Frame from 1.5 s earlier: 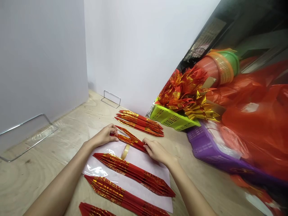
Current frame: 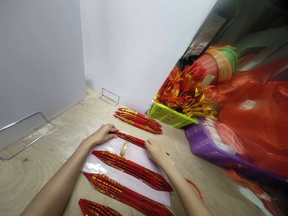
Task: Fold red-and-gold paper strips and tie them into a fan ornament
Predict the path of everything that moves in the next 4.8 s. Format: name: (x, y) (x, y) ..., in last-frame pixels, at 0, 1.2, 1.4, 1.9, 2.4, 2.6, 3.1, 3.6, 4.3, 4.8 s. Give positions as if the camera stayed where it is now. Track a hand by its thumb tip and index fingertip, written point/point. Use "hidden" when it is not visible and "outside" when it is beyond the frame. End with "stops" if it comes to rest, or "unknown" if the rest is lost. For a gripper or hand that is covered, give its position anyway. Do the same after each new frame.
single folded red-and-gold strip: hidden hidden hidden hidden hidden (138, 125) (137, 129) (140, 137) hidden hidden
left hand: (118, 135)/(121, 133) (115, 136)/(115, 133) (115, 136)/(116, 133) (117, 135)/(116, 134) (115, 136)/(116, 136) (115, 136)/(115, 136) (114, 136)/(115, 136) (115, 135)/(115, 136) (115, 135)/(113, 132) (115, 136)/(113, 135)
right hand: (147, 145)/(145, 148) (142, 148)/(142, 150) (141, 148)/(142, 149) (144, 147)/(142, 150) (143, 140)/(142, 143) (142, 130)/(141, 130) (142, 130)/(141, 131) (149, 143)/(147, 145) (143, 145)/(140, 149) (142, 145)/(142, 148)

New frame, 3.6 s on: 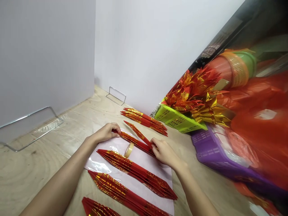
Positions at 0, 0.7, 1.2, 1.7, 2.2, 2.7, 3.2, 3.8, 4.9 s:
single folded red-and-gold strip: hidden hidden hidden hidden hidden (143, 122) (146, 129) (141, 141) hidden
left hand: (120, 135)/(120, 136) (120, 135)/(118, 132) (120, 136)/(118, 135) (119, 136)/(119, 133) (119, 136)/(121, 134) (120, 136)/(124, 134) (120, 136)/(123, 135) (120, 135)/(123, 128) (118, 136)/(121, 131)
right hand: (154, 146)/(151, 148) (147, 147)/(145, 151) (146, 147)/(146, 150) (155, 152)/(154, 154) (150, 152)/(151, 158) (144, 124)/(143, 124) (146, 128)/(144, 130) (147, 145)/(146, 148) (137, 146)/(137, 147)

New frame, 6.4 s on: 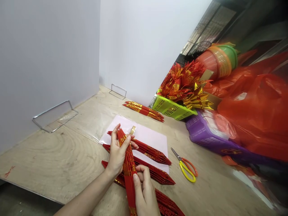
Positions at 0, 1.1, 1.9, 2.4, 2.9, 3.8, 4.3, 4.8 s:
red-and-gold folded strip bundle: (130, 174) (132, 176) (147, 189) (151, 192) (121, 137) stops
red-and-gold folded strip bundle: (160, 201) (160, 201) (160, 201) (160, 201) (136, 198) hidden hidden hidden
left hand: (131, 135)/(120, 125) (126, 134)/(119, 126) (101, 157)/(104, 152) (112, 198)/(117, 189) (113, 189)/(114, 185) (126, 112)/(126, 110) (125, 120)/(123, 120) (125, 121)/(123, 122)
right hand: (136, 175)/(132, 170) (137, 171)/(132, 170) (140, 205)/(132, 202) (139, 209)/(129, 194) (135, 199)/(129, 191) (145, 113)/(145, 111) (144, 118)/(143, 117) (144, 112)/(145, 110)

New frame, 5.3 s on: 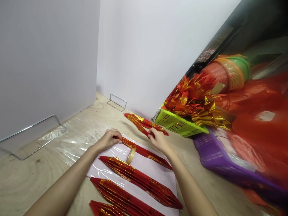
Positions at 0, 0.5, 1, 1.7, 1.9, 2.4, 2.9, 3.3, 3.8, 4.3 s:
single folded red-and-gold strip: (148, 134) (141, 147) hidden hidden hidden hidden hidden hidden hidden hidden
single folded red-and-gold strip: hidden (146, 125) (146, 125) (146, 125) (146, 125) (146, 124) (149, 134) (144, 148) hidden hidden
left hand: (123, 141)/(121, 142) (122, 140)/(118, 138) (123, 142)/(125, 137) (124, 140)/(125, 140) (123, 140)/(125, 136) (123, 140)/(127, 138) (122, 141)/(126, 137) (122, 140)/(126, 135) (123, 143)/(124, 132) (123, 143)/(121, 140)
right hand: (149, 135)/(148, 137) (148, 150)/(147, 153) (145, 151)/(146, 154) (165, 163)/(162, 166) (163, 161)/(162, 166) (146, 128)/(147, 124) (152, 137)/(150, 138) (152, 153)/(150, 155) (150, 154)/(148, 158) (145, 155)/(147, 156)

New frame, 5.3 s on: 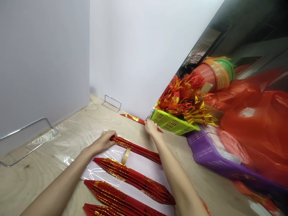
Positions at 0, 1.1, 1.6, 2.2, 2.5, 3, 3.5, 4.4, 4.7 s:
red-and-gold folded strip bundle: (138, 149) (138, 147) (137, 148) (136, 146) (139, 141) outside outside outside outside
single folded red-and-gold strip: (142, 122) (139, 144) hidden hidden hidden hidden hidden hidden hidden
left hand: (116, 142)/(116, 141) (120, 143)/(116, 141) (120, 140)/(121, 137) (119, 139)/(121, 136) (121, 132)/(119, 121) (108, 194)/(99, 168) (113, 206)/(106, 181) (113, 204)/(108, 184) (113, 207)/(108, 188)
right hand: (142, 126)/(143, 124) (149, 149)/(148, 154) (145, 149)/(143, 154) (140, 148)/(139, 146) (150, 148)/(151, 151) unknown

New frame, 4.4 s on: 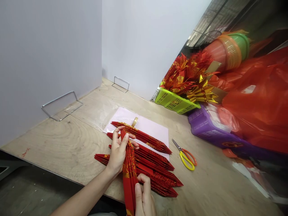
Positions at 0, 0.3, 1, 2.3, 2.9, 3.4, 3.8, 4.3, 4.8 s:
red-and-gold folded strip bundle: (148, 170) (148, 170) (148, 170) (142, 163) (140, 160) (140, 160) (140, 160) (139, 160) (143, 162)
red-and-gold folded strip bundle: (130, 180) (129, 181) (125, 180) (133, 191) stops
left hand: (129, 133)/(125, 128) (130, 134)/(125, 129) (109, 136)/(100, 128) (119, 181)/(123, 178) stops
right hand: (138, 184)/(133, 178) (138, 180)/(133, 179) (130, 191)/(125, 182) (150, 164)/(146, 162) (145, 156)/(145, 160) (143, 159)/(144, 161) (144, 159)/(144, 162) (146, 159)/(143, 165) (150, 159)/(142, 162)

